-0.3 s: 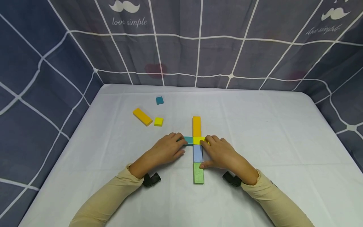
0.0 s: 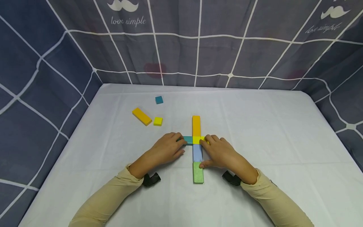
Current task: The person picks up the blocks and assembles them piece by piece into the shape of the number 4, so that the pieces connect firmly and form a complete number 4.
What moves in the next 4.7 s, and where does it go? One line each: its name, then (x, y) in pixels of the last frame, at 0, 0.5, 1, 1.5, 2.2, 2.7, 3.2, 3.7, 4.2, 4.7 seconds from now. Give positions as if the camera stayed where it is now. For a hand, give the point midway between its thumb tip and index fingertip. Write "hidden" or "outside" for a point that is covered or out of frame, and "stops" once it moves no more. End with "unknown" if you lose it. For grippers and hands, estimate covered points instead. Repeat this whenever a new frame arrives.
small yellow square block: (158, 121) (158, 121) (158, 121) (158, 121) (158, 121) (158, 121) (158, 121) (159, 121) (163, 129) (168, 137)
left hand: (184, 149) (184, 149) (184, 149) (184, 149) (184, 149) (184, 147) (175, 134) (162, 126) (163, 134) (166, 142)

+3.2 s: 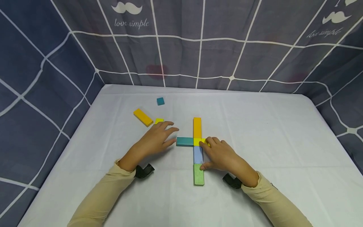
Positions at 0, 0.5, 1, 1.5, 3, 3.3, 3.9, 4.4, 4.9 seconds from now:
small yellow square block: (159, 122) (160, 123) (164, 130) (169, 139) (172, 141) stops
left hand: (176, 136) (163, 128) (164, 135) (167, 143) (170, 143) stops

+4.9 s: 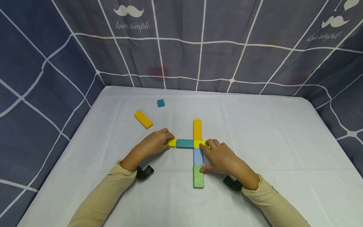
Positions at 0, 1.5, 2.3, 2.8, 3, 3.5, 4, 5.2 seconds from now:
long orange block: (143, 120) (143, 120) (143, 120) (150, 120) (157, 120) (168, 124) (171, 127) (171, 128)
left hand: (170, 145) (169, 143) (148, 128) (151, 129) (156, 128) (165, 133) (168, 136) (168, 137)

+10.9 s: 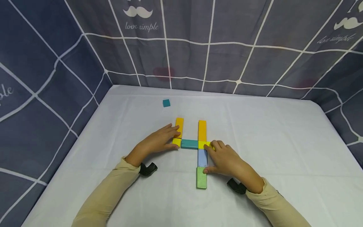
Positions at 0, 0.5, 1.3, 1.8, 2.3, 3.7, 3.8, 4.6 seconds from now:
small teal square block: (166, 103) (166, 103) (166, 103) (166, 103) (167, 104) (182, 113) stops

